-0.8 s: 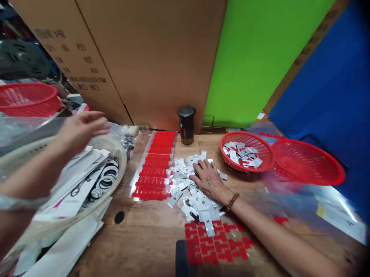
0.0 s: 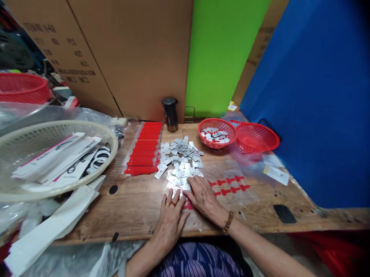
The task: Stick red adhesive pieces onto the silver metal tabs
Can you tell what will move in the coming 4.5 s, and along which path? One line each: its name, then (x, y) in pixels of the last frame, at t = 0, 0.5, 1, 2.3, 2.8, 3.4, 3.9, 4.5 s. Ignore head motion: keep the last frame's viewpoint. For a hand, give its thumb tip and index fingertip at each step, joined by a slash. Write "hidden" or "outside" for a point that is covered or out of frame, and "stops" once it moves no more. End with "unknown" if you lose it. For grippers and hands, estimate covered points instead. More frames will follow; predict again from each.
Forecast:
silver metal tab: hidden (189, 184) (190, 211) (190, 204) (199, 195) (199, 195) (199, 194) (200, 198)
red adhesive piece: hidden hidden hidden hidden hidden (209, 205) (210, 207) (217, 214)
left hand: (185, 214)/(187, 198) (185, 214)/(186, 199) (197, 212)/(194, 206) (195, 208)/(190, 200) (202, 197)/(197, 191) (202, 197)/(197, 192) stops
right hand: (189, 192)/(187, 184) (194, 186)/(189, 186) (200, 213)/(198, 211) (216, 204)/(212, 204) (215, 204)/(214, 206) (216, 206)/(213, 210) (216, 210)/(214, 212) (224, 215)/(226, 218)

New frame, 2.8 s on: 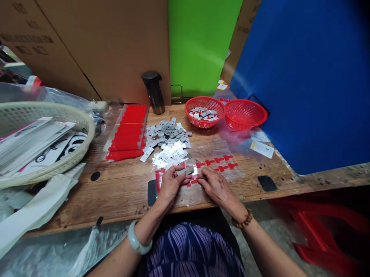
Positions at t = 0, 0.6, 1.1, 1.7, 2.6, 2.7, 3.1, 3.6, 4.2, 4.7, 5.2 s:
silver metal tab: (185, 172) (186, 172) (186, 171) (187, 175) (191, 197) (192, 198) (192, 197) (192, 197) (190, 195) stops
red adhesive piece: hidden (195, 180) (196, 181) (203, 187) (197, 198) (197, 198) (197, 198) (197, 197) (196, 196) stops
left hand: (189, 173)/(184, 168) (188, 174)/(183, 169) (188, 174)/(184, 169) (188, 176)/(186, 171) (192, 196)/(193, 190) (192, 196)/(193, 190) (192, 196)/(193, 190) (194, 195)/(193, 191) (197, 196)/(191, 189) stops
right hand: (201, 179)/(201, 181) (202, 180)/(200, 184) (202, 184)/(200, 186) (209, 187)/(211, 189) (205, 197)/(206, 200) (204, 197)/(206, 200) (205, 197)/(206, 199) (204, 196)/(205, 200) (204, 197)/(203, 200) (205, 194)/(202, 197) (204, 192)/(202, 194)

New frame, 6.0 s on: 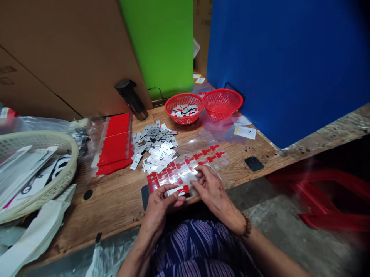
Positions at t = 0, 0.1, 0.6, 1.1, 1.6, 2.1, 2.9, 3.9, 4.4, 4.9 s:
silver metal tab: (177, 191) (177, 191) (176, 192) (173, 191) (172, 187) (183, 112) hidden hidden hidden hidden
red adhesive piece: (184, 189) (184, 190) (182, 193) (178, 191) (176, 186) hidden hidden hidden hidden hidden
silver metal tab: hidden hidden hidden hidden hidden hidden (168, 145) (171, 180) (180, 187) (161, 181)
left hand: (182, 192)/(177, 186) (182, 192)/(176, 187) (180, 192)/(177, 188) (179, 190)/(175, 186) (173, 185)/(173, 181) (170, 184)/(170, 179) (170, 184)/(170, 180) (171, 178)/(170, 176) (178, 186)/(177, 185) (163, 184)/(160, 179)
right hand: (194, 181)/(193, 173) (196, 177)/(192, 175) (183, 184)/(185, 191) (179, 189)/(183, 189) (177, 179)/(180, 181) (179, 119)/(180, 116) (168, 147)/(168, 140) (171, 172)/(172, 166) (183, 188)/(182, 180) (187, 174)/(184, 175)

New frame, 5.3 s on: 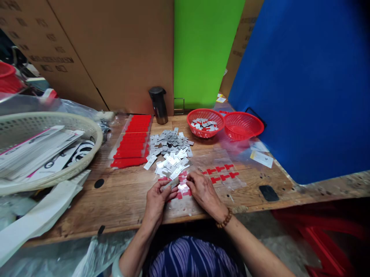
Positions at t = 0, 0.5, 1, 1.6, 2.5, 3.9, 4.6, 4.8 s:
silver metal tab: (171, 185) (171, 184) (171, 184) (177, 190) (188, 203) (187, 201) stops
red adhesive piece: hidden hidden (184, 178) (191, 191) (193, 203) stops
left hand: (174, 185)/(169, 182) (175, 185)/(170, 182) (176, 184)/(171, 181) (179, 190)/(176, 186) (192, 201)/(190, 197) stops
right hand: (191, 181)/(188, 182) (192, 182)/(186, 182) (191, 183)/(189, 187) (196, 189)/(198, 191) (199, 201)/(201, 204) (200, 203)/(199, 205) (203, 199)/(200, 201) (202, 199)/(200, 201)

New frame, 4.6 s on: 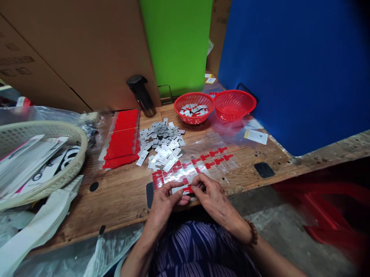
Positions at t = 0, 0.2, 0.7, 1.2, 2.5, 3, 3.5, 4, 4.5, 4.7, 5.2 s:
silver metal tab: (180, 189) (180, 189) (181, 191) (180, 192) (172, 190) (179, 191) (182, 193) (178, 191) hidden hidden hidden
left hand: (186, 189)/(182, 185) (187, 189)/(182, 184) (187, 189)/(182, 185) (186, 191)/(181, 187) (177, 190)/(173, 186) (182, 191)/(179, 186) (182, 189)/(183, 185) (184, 188)/(182, 182) (181, 190)/(181, 180) (180, 191)/(181, 180) (179, 193)/(185, 186)
right hand: (196, 187)/(194, 189) (196, 186)/(194, 189) (194, 187)/(193, 190) (194, 190)/(191, 192) (184, 192)/(184, 185) (186, 191)/(184, 185) (187, 187)/(187, 189) (191, 190)/(185, 193) (189, 189)/(184, 192) (188, 190)/(183, 193) (188, 194)/(182, 197)

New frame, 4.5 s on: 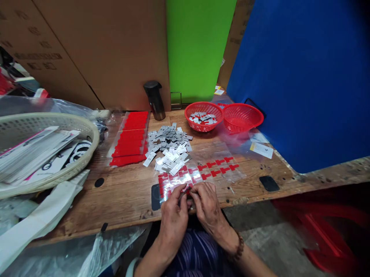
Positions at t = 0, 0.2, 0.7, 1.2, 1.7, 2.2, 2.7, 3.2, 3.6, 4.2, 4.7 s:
left hand: (188, 195)/(188, 184) (188, 195)/(189, 185) (187, 197)/(193, 191) (187, 196)/(190, 194) (188, 195)/(189, 191) (191, 194)/(190, 192) (195, 199)/(191, 193) (195, 195)/(186, 187) (194, 196)/(185, 189) (195, 197)/(184, 190) (192, 195)/(181, 189)
right hand: (196, 194)/(191, 197) (196, 195)/(190, 198) (195, 199)/(189, 202) (194, 199)/(187, 202) (196, 200)/(186, 195) (215, 187)/(214, 168) (196, 193)/(197, 195) (196, 195)/(197, 200) (195, 191)/(197, 196) (197, 192)/(197, 196) (210, 183)/(207, 183)

